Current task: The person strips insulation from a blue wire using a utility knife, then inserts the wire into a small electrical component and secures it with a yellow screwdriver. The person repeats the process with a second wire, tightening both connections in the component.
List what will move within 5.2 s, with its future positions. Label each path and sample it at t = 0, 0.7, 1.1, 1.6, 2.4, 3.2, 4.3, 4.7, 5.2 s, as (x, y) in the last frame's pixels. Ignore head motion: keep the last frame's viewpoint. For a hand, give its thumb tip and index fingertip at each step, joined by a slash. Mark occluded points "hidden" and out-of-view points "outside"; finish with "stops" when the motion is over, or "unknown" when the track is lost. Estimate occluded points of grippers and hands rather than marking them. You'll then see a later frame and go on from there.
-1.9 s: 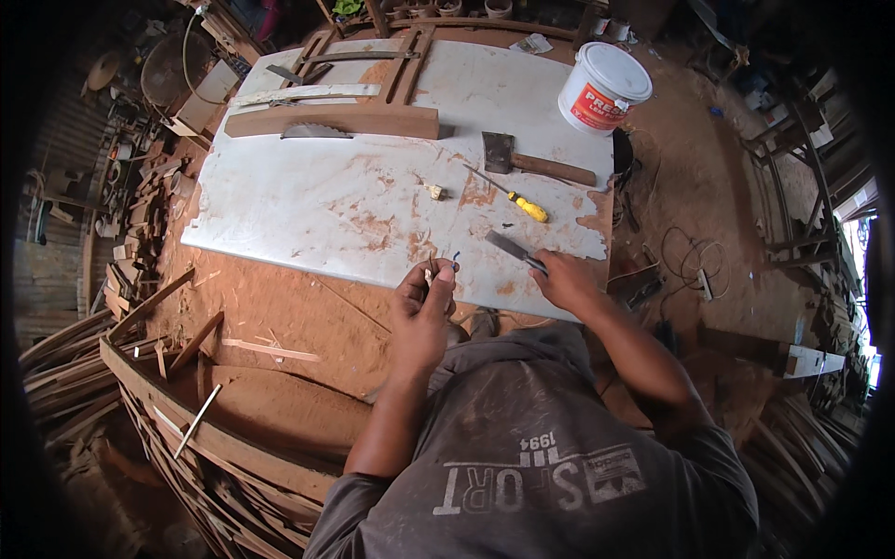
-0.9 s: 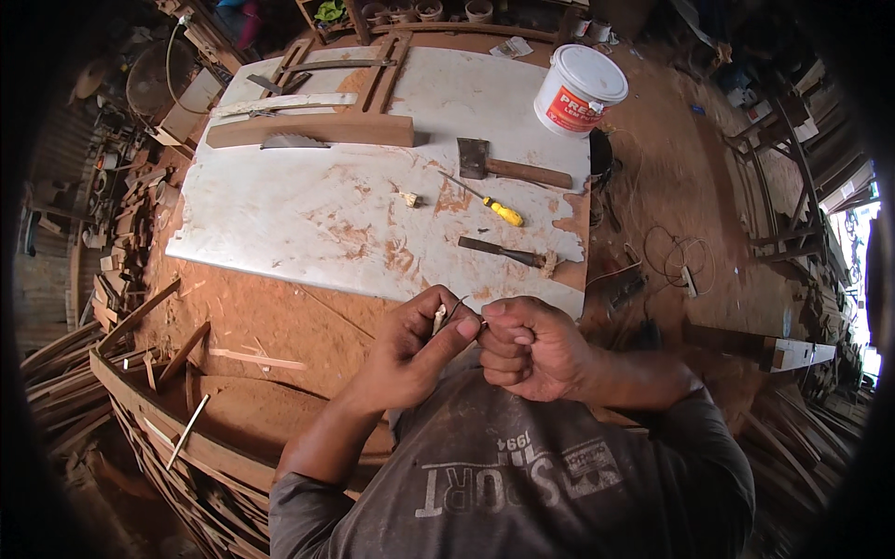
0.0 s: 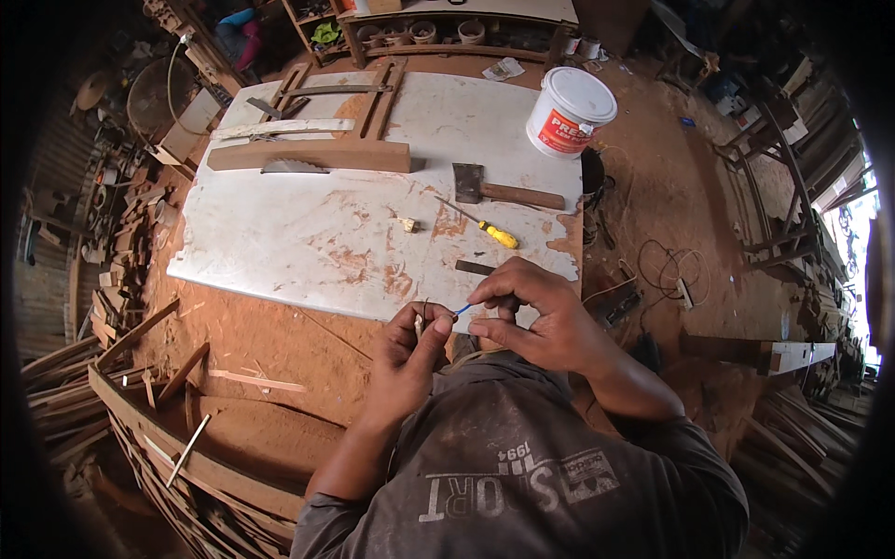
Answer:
dark flat chisel with wooden handle: (484, 270) (502, 279) (483, 317) (464, 327) (453, 319) (445, 329) (463, 336) (467, 336) (454, 333)
short cable with blue and dark wires: (439, 317) (415, 297) (410, 296) (417, 299) (397, 285) (398, 290) (416, 300) (418, 297) (411, 294)
left hand: (444, 318)/(447, 319) (415, 290)/(420, 288) (404, 279)/(408, 274) (416, 287)/(418, 274) (406, 280)/(405, 272) (405, 285)/(406, 272) (426, 290)/(424, 283) (424, 289)/(426, 280) (418, 290)/(421, 278)
right hand: (479, 324)/(480, 304) (519, 297)/(526, 278) (491, 337)/(478, 325) (484, 349)/(468, 307) (465, 334)/(455, 296) (465, 345)/(454, 307) (491, 355)/(476, 312) (491, 355)/(476, 311) (482, 351)/(470, 310)

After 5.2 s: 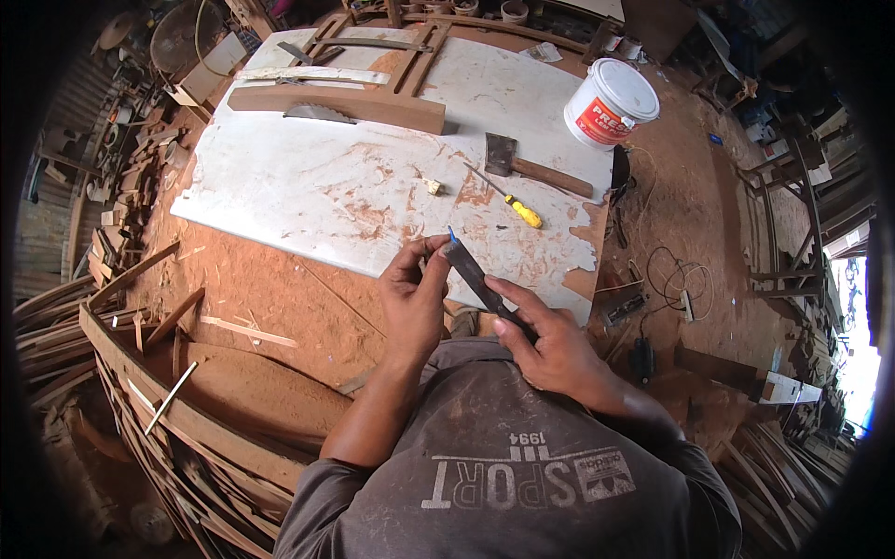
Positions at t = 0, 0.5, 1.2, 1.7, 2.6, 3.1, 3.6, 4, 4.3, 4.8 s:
dark flat chisel with wooden handle: (494, 300) (482, 295) (526, 250) (519, 236) stops
short cable with blue and dark wires: (435, 256) (429, 255) (439, 267) (461, 278) (481, 311) (450, 277) (473, 286) (487, 282) (487, 296) (493, 292)
left hand: (443, 252)/(447, 241) (439, 249)/(443, 240) (451, 268)/(453, 263) (474, 274)/(476, 280) (506, 318)/(493, 329) (456, 283)/(463, 270) (484, 285)/(486, 276) (478, 277)/(480, 265) (472, 271)/(485, 268) (489, 291)/(495, 267)
right hand: (503, 326)/(496, 281) (495, 316)/(489, 276) (528, 264)/(533, 236) (489, 261)/(498, 275) (540, 297)/(523, 337) (539, 235)/(535, 200) (496, 288)/(488, 268) (518, 265)/(521, 274) (526, 254)/(527, 267) (518, 251)/(508, 253)

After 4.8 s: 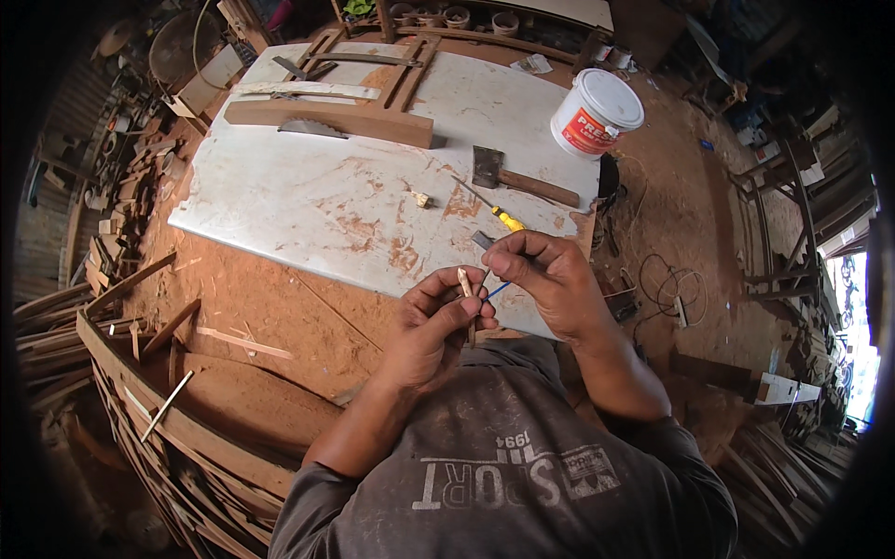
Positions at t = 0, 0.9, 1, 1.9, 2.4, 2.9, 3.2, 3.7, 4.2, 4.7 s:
dark flat chisel with wooden handle: (487, 243) (487, 243) (487, 243) (487, 243) (487, 243) (513, 262) (495, 275) (444, 295) (445, 302) (432, 291)
short cable with blue and dark wires: (474, 299) (476, 307) (476, 309) (462, 292) (470, 287) (432, 272) (415, 267) (405, 264) (401, 263) (387, 247)
left hand: (470, 298)/(476, 275) (474, 306)/(477, 295) (472, 308)/(477, 298) (471, 285)/(469, 279) (472, 279)/(474, 277) (430, 263)/(431, 261) (410, 249)/(411, 246) (407, 254)/(406, 239) (404, 260)/(404, 244) (391, 241)/(393, 226)
right hand: (497, 259)/(488, 262) (501, 272)/(484, 282) (498, 275)/(480, 285) (487, 275)/(489, 271) (488, 261)/(489, 270) (520, 281)/(528, 266) (496, 303)/(495, 267) (476, 326)/(458, 274) (475, 331)/(457, 278) (456, 311)/(445, 264)

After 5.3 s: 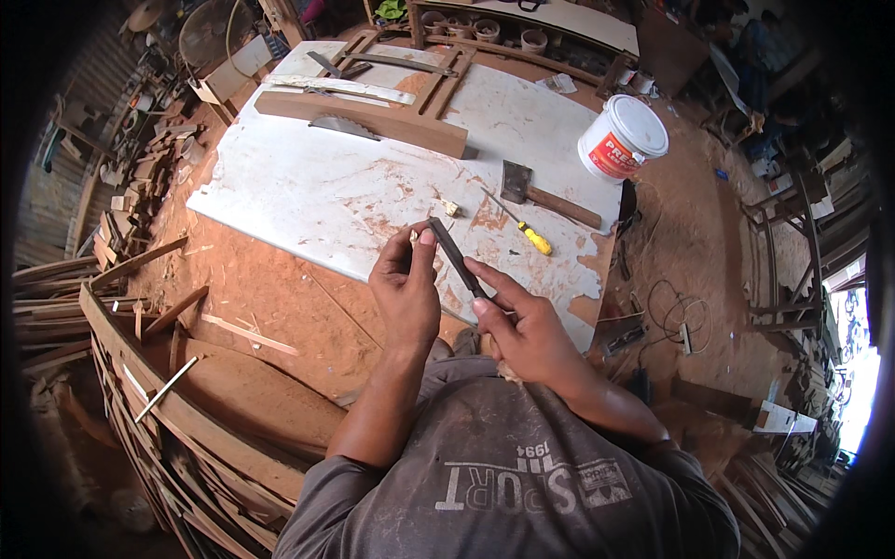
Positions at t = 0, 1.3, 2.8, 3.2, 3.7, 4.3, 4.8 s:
dark flat chisel with wooden handle: (473, 285) (486, 300) (489, 280) (540, 270) (571, 243) stops
short cable with blue and dark wires: (418, 243) (432, 254) (435, 254) (441, 264) (470, 273) (481, 290) (493, 291)
left hand: (427, 234)/(430, 227) (438, 242)/(444, 236) (445, 241)/(454, 243) (441, 246)/(447, 251) (476, 272)/(476, 273) (492, 293)/(492, 289) (501, 290)/(507, 293)
right hand: (482, 309)/(474, 272) (503, 326)/(493, 282) (496, 311)/(490, 267) (533, 288)/(540, 267) (528, 271)/(529, 257) (509, 300)/(508, 281) (512, 293)/(513, 284)

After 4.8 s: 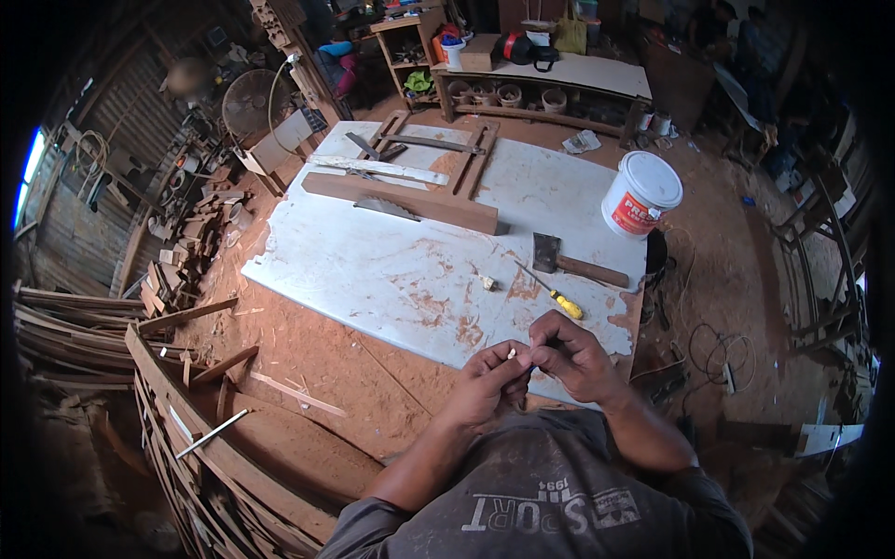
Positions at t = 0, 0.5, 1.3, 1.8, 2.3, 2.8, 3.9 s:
short cable with blue and dark wires: (519, 358) (524, 386) (509, 353) (519, 367) (518, 360) (505, 360) (525, 363)
left hand: (526, 356)/(532, 358) (534, 394)/(536, 397) (511, 350)/(510, 349) (522, 361)/(523, 352) (523, 356)/(522, 351) (507, 355)/(512, 357) (533, 362)/(529, 361)
right hand: (534, 358)/(535, 351) (543, 408)/(542, 396) (544, 354)/(541, 349) (542, 359)/(540, 351) (540, 354)/(552, 347) (565, 325)/(573, 325) (554, 361)/(555, 353)

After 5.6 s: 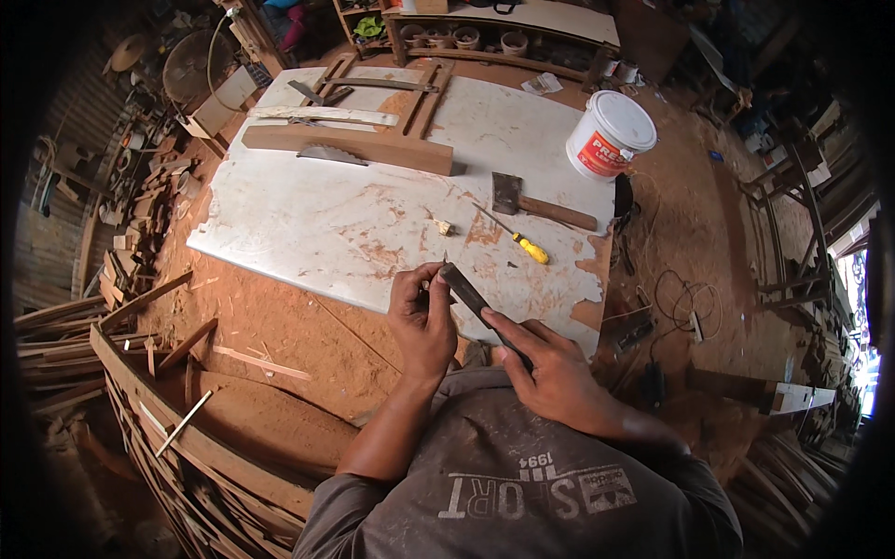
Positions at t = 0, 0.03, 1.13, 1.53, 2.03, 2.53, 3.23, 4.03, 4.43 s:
dark flat chisel with wooden handle: (491, 319) (491, 319) (504, 322) (501, 327) (554, 277) (539, 297) stops
short cable with blue and dark wires: (432, 284) (432, 284) (437, 285) (438, 284) (465, 301) (476, 313) (490, 319) (498, 340) (505, 347)
left hand: (440, 277)/(444, 269) (440, 277)/(444, 268) (449, 278)/(449, 267) (452, 278)/(450, 265) (473, 296)/(478, 289) (482, 306)/(487, 299) (503, 319)/(504, 311) (506, 340)/(512, 340) (523, 358)/(522, 354)
right hand: (509, 354)/(493, 308) (508, 354)/(493, 308) (515, 350)/(503, 308) (512, 347)/(501, 305) (555, 284)/(555, 259) (532, 293)/(535, 281) (531, 303)/(532, 293) (527, 342)/(528, 329) (536, 354)/(544, 359)

